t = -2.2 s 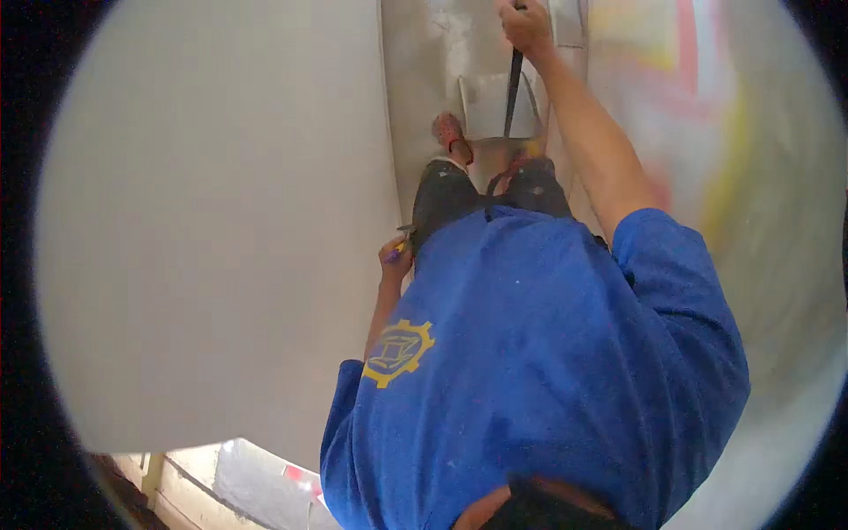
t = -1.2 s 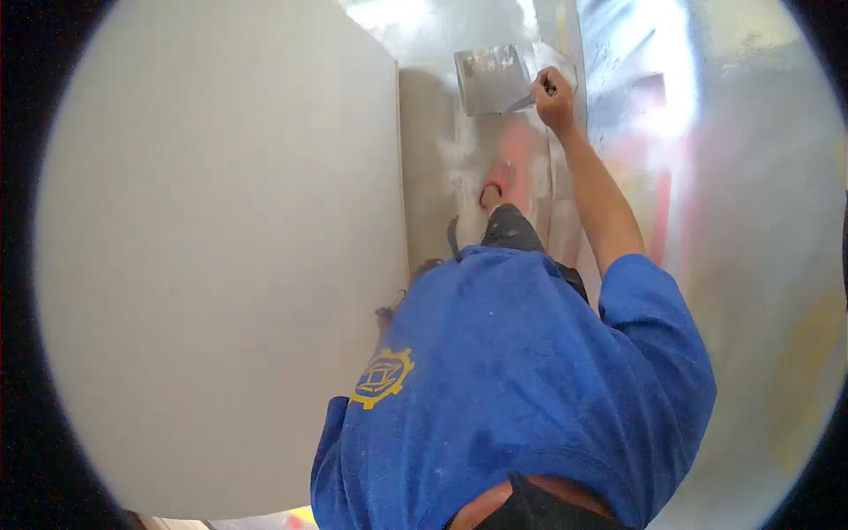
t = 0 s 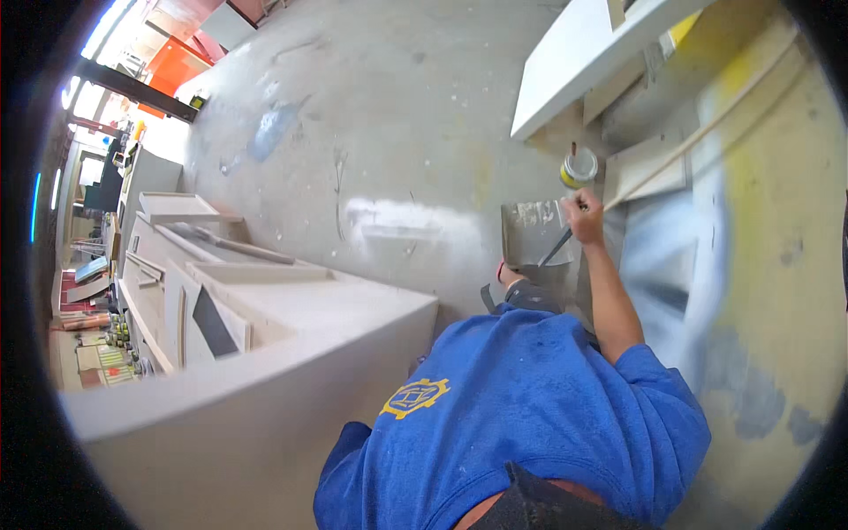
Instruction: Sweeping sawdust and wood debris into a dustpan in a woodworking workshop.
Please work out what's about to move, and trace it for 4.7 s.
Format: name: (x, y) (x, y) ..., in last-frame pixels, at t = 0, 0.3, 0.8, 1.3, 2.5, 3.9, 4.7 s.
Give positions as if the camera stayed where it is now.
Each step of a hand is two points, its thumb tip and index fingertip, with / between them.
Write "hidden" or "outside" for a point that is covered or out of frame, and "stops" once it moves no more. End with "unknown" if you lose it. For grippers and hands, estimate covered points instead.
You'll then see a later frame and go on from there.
long-handled metal dustpan: (537, 236) (434, 145) (361, 49) (390, 38) outside outside outside
broom with yellow handle: (419, 363) (368, 309) (301, 100) (377, 3) (502, 27) (449, 4) outside
left hand: (418, 346)/(414, 346) (372, 304)/(369, 304) (306, 96)/(303, 99) (377, 11)/(375, 4) outside outside outside
right hand: (567, 197)/(572, 205) (441, 100)/(449, 109) (360, 23)/(361, 28) (372, 10)/(371, 22) (486, 35)/(491, 39) (432, 7)/(437, 9) outside

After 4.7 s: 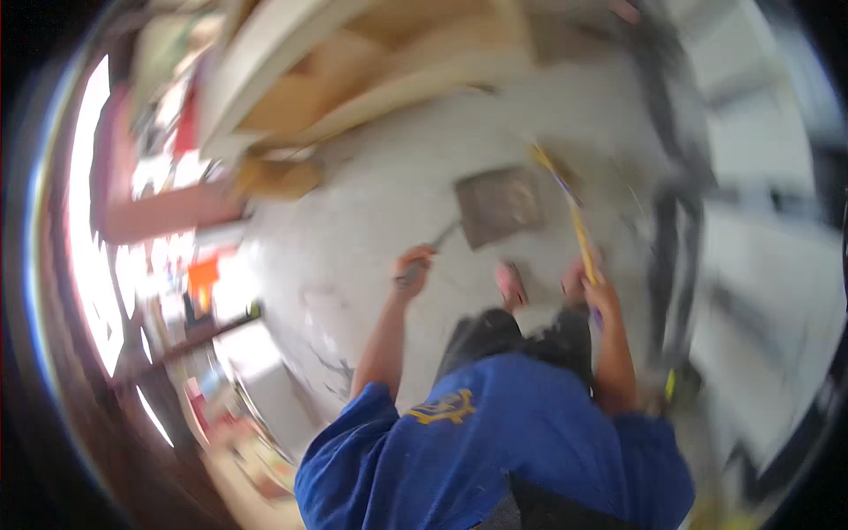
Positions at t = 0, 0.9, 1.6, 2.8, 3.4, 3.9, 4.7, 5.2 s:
long-handled metal dustpan: (494, 208) (387, 206) (379, 95) (368, 89) (379, 85) (403, 64) (405, 64) (378, 97)
broom with yellow handle: (578, 220) (591, 44) (488, 55) (490, 99) (556, 137) (555, 145) (587, 82) (435, 111)
sawdust and wood debris: hidden hidden hidden (368, 94) (380, 84) hidden hidden (384, 87)
left hand: (433, 256)/(436, 256) (355, 245)/(351, 239) (322, 141)/(324, 143) (319, 120)/(314, 121) (330, 79)/(327, 79) (365, 35)/(361, 34) (332, 81)/(323, 81) (331, 108)/(325, 108)
right hand: (593, 273)/(601, 263) (604, 63)/(611, 70) (504, 87)/(510, 90) (506, 159)/(516, 145) (573, 189)/(578, 188) (558, 218)/(570, 207) (579, 115)/(583, 119) (453, 158)/(458, 146)

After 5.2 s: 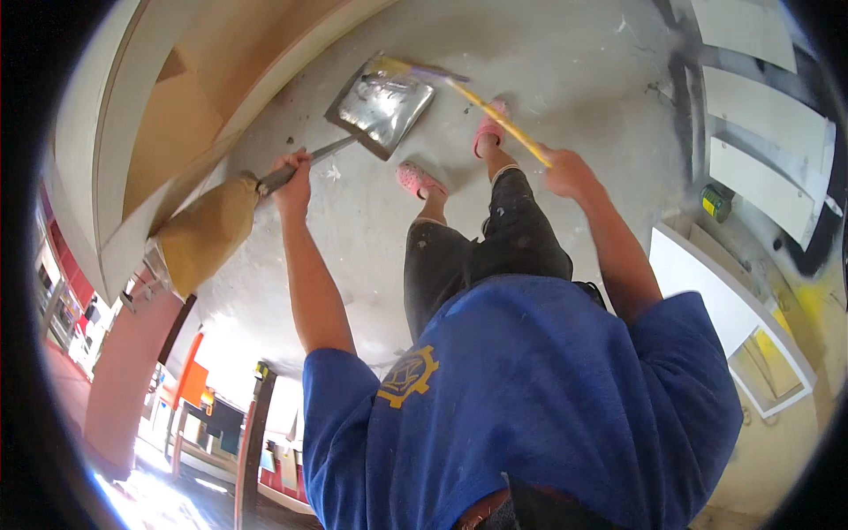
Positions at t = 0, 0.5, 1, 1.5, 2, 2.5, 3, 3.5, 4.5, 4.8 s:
long-handled metal dustpan: (379, 110) (374, 138) (316, 229) (304, 260) (311, 252) (328, 239) (348, 229) (350, 238) (298, 303) (304, 298)
broom with yellow handle: (480, 103) (556, 109) (429, 101) (331, 159) (358, 207) (421, 149) (520, 210) (526, 194) (350, 270) (478, 291)
sawdust and wood debris: (382, 90) hidden hidden hidden (306, 260) (316, 243) hidden hidden (288, 300) (293, 302)
left hand: (305, 160)/(299, 167) (290, 222)/(282, 232) (297, 309)/(294, 320) (314, 327)/(316, 337) (324, 308)/(324, 309) (317, 313)/(315, 312) (307, 296)/(303, 289) (305, 299)/(301, 291) (280, 356)/(278, 354) (264, 351)/(260, 345)
right hand: (552, 168)/(540, 147) (544, 146)/(546, 148) (487, 151)/(484, 135) (392, 173)/(385, 158) (433, 225)/(417, 206) (444, 192)/(448, 181) (538, 272)/(542, 252) (513, 227)/(516, 227) (393, 308)/(392, 296) (466, 312)/(470, 310)

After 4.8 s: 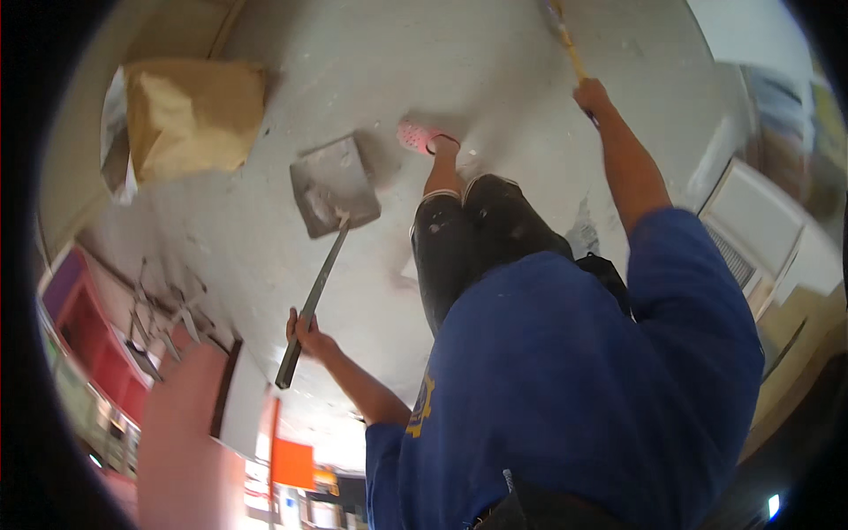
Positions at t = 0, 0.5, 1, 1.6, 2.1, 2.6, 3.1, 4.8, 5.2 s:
long-handled metal dustpan: (335, 189) (343, 206) (351, 199) (327, 212) (296, 285) (323, 257) (293, 310) (202, 296) (196, 307)
broom with yellow handle: (570, 48) (489, 170) (635, 121) (472, 166) (415, 201) (539, 279) (486, 265) (312, 232) (335, 277)
sawdust and wood debris: (321, 204) (326, 214) (337, 203) (310, 221) (292, 294) (307, 264) (282, 316) (196, 295) (190, 306)
left hand: (299, 319)/(292, 314) (270, 328)/(264, 324) (246, 318)/(244, 309) (252, 316)/(246, 302) (277, 331)/(275, 323) (226, 365)/(220, 354) (229, 410)/(225, 402) (162, 354)/(159, 349) (159, 350)/(157, 346)
right hand: (578, 89)/(581, 90) (526, 236)/(523, 218) (624, 140)/(622, 143) (511, 252)/(508, 239) (428, 248)/(431, 237) (515, 337)/(524, 326) (454, 289)/(458, 288) (326, 257)/(330, 253) (362, 345)/(366, 325)

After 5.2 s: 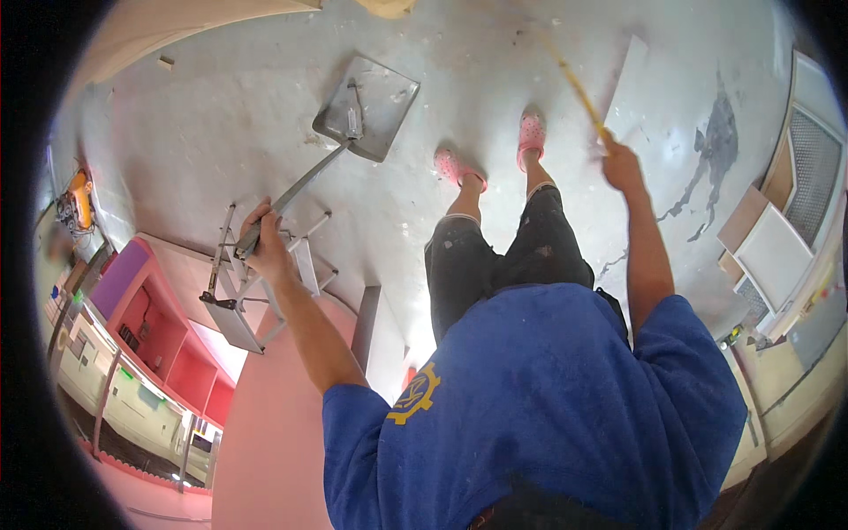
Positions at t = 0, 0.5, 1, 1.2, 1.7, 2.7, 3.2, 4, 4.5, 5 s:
long-handled metal dustpan: (366, 111) (382, 122) (346, 147) (347, 147) (325, 253) hidden hidden hidden outside (622, 237)
broom with yellow handle: (567, 73) (525, 95) (498, 56) (441, 121) (595, 146) hidden hidden hidden outside (530, 122)
sawdust and wood debris: (354, 113) (370, 120) hidden hidden hidden hidden hidden hidden hidden hidden
left hand: (269, 213)/(266, 207) (319, 181)/(314, 172) (354, 178)/(342, 177) (365, 176)/(354, 172) (271, 195)/(279, 203) unknown
right hand: (609, 157)/(609, 130) (538, 158)/(541, 147) (550, 122)/(549, 110) (503, 169)/(506, 157) (651, 207)/(645, 191) (702, 194)/(698, 195) (751, 176)/(748, 176) unknown

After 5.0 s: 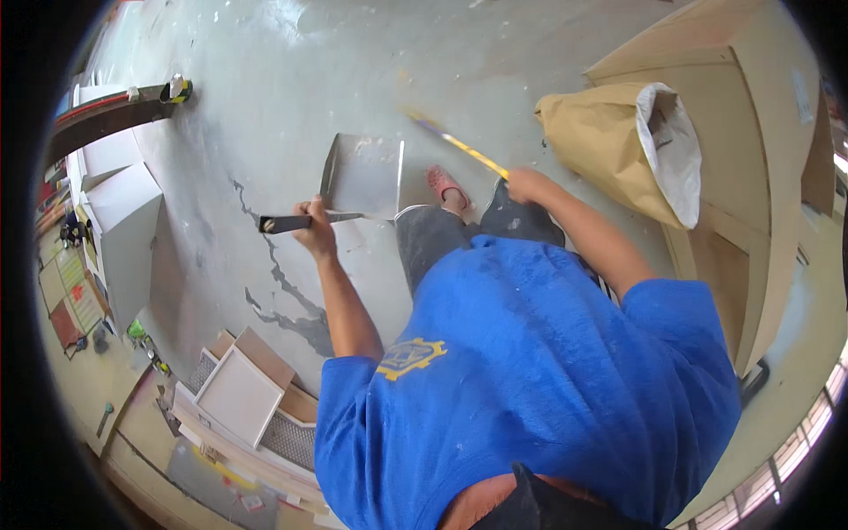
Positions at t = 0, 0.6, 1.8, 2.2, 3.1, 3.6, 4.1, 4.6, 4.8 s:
long-handled metal dustpan: (362, 180) (359, 129) (318, 69) (300, 78) (298, 77) (306, 47) outside outside outside
broom with yellow handle: (464, 147) (570, 26) (376, 40) outside outside outside outside outside outside
left hand: (314, 198)/(315, 209) (266, 186)/(268, 194) (242, 139)/(243, 146) (244, 148)/(246, 154) (253, 154)/(255, 160) (247, 119)/(249, 122) (297, 31)/(297, 40) (297, 4)/(295, 11) (298, 5)/(294, 16)
right hand: (513, 190)/(516, 190) (602, 47)/(606, 50) (430, 44)/(431, 49) outside outside outside outside outside outside

